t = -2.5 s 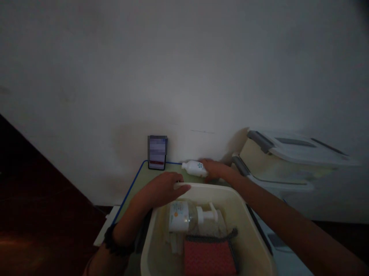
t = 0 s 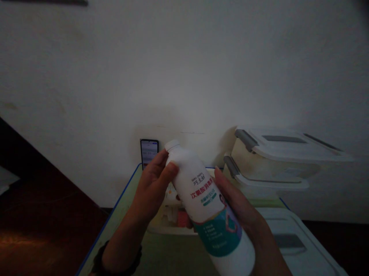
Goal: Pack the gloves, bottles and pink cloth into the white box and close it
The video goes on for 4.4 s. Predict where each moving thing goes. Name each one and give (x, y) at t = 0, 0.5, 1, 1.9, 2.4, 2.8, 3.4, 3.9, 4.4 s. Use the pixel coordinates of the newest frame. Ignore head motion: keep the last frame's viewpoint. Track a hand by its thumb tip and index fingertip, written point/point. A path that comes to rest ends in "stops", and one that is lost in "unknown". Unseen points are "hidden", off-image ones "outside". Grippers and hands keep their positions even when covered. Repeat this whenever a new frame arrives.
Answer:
white bottle with teal label: (209, 209) (209, 176) (215, 177) (219, 187) (216, 188) (212, 186) (195, 199) (197, 200) (198, 195)
left hand: (178, 160)/(181, 149) (168, 163)/(160, 145) (182, 184)/(167, 156) (188, 212)/(186, 167) (186, 215)/(188, 170) (183, 207)/(184, 166) (172, 161)/(170, 145) (183, 171)/(180, 147) (185, 174)/(182, 147)
right hand: (212, 169)/(185, 186) (262, 163)/(226, 157) (268, 168)/(248, 161) (270, 170)/(252, 165) (260, 173)/(245, 167) (250, 172)/(238, 165) (198, 233)/(184, 185) (198, 221)/(188, 190) (202, 216)/(191, 186)

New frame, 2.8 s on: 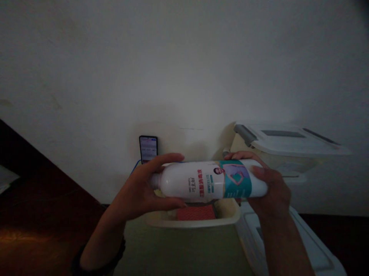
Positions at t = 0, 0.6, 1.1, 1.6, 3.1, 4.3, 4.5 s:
white bottle with teal label: (210, 180) (193, 193) (195, 194) (196, 189) (200, 182) (195, 185) (196, 186)
left hand: (182, 201)/(183, 160) (170, 156)/(169, 141) (182, 165)/(179, 142) (184, 168)/(181, 142) (186, 177)/(163, 134) (176, 180)/(175, 149) (181, 189)/(177, 150)
right hand: (249, 166)/(237, 159) (197, 225)/(183, 180) (197, 214)/(187, 184) (200, 209)/(190, 181) (201, 206)/(195, 177) (204, 219)/(195, 172) (206, 220)/(197, 171)

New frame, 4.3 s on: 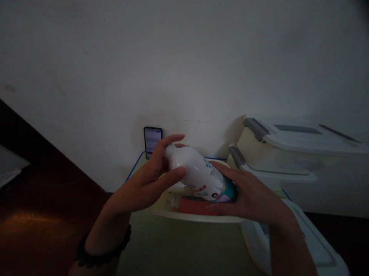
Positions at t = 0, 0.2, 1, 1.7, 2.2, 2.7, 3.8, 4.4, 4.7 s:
white bottle with teal label: (202, 177) (203, 178) (197, 182) (194, 195) (192, 199) (195, 200) (195, 200) (195, 198) (192, 200)
left hand: (183, 171)/(183, 139) (188, 180)/(186, 140) (178, 195)/(185, 156) (186, 209)/(188, 183) (188, 211)/(187, 189) (190, 202)/(188, 196) (189, 205)/(193, 196) (181, 208)/(186, 186) (181, 207)/(188, 194)
right hand: (209, 211)/(201, 165) (211, 212)/(203, 164) (211, 204)/(203, 171) (206, 212)/(199, 186) (202, 213)/(197, 192) (201, 215)/(196, 195) (203, 214)/(195, 193) (203, 207)/(197, 188) (204, 211)/(197, 190)

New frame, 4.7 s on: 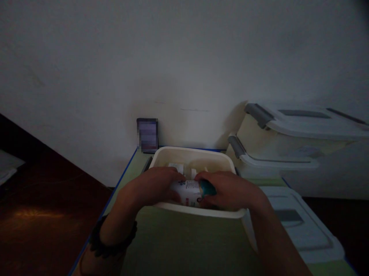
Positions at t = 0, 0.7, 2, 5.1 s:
white bottle with teal label: (191, 192) (192, 193) (196, 203) (196, 203)
white lid with grey handle: (286, 216) (286, 216) (286, 216) (270, 216)
left hand: (179, 200)/(187, 186) (184, 190)/(187, 183) (168, 159)/(170, 153) unknown
right hand: (204, 203)/(196, 182) (196, 191)/(192, 184) (206, 162)/(200, 164) (261, 210)/(257, 200)

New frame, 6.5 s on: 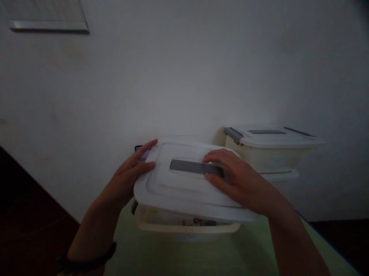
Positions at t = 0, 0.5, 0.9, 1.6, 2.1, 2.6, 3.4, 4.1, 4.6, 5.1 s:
white lid with grey handle: (195, 176) (205, 166) (199, 170) (200, 180) (199, 182) (196, 182) (196, 182) (204, 164) (192, 180) (184, 192)
left hand: (158, 163)/(154, 143) (152, 160)/(157, 151) (174, 167)/(170, 150) (191, 197)/(186, 176) (192, 200)/(181, 183) (190, 196)/(177, 186) (174, 185)/(179, 181) (161, 164)/(158, 148) (157, 162)/(153, 153) (161, 175)/(160, 170)
right hand: (209, 177)/(203, 165) (240, 154)/(248, 127) (238, 156)/(245, 122) (228, 169)/(228, 128) (227, 170)/(227, 130) (225, 171)/(226, 128) (221, 173)/(216, 135) (246, 151)/(253, 122) (222, 163)/(215, 152) (211, 172)/(202, 168)

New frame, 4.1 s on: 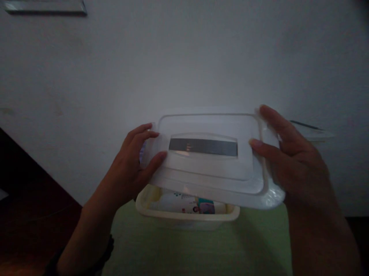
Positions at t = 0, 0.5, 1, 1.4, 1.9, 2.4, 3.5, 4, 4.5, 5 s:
white lid with grey handle: (206, 153) (193, 171) (185, 182) (191, 182) (190, 187) (188, 186) stops
left hand: (162, 153)/(160, 137) (159, 152)/(155, 143) (163, 166)/(161, 161) (171, 167)/(166, 160) (172, 168)/(167, 159) (171, 169)/(167, 161) (164, 162)/(163, 164) stops
right hand: (250, 140)/(260, 111) (224, 154)/(217, 144) (213, 163)/(204, 159) (218, 165)/(208, 161) (221, 177)/(212, 166) (220, 177)/(214, 166) (214, 169)/(209, 162) (214, 165)/(210, 155) (208, 166)/(204, 156) (210, 164)/(210, 154)

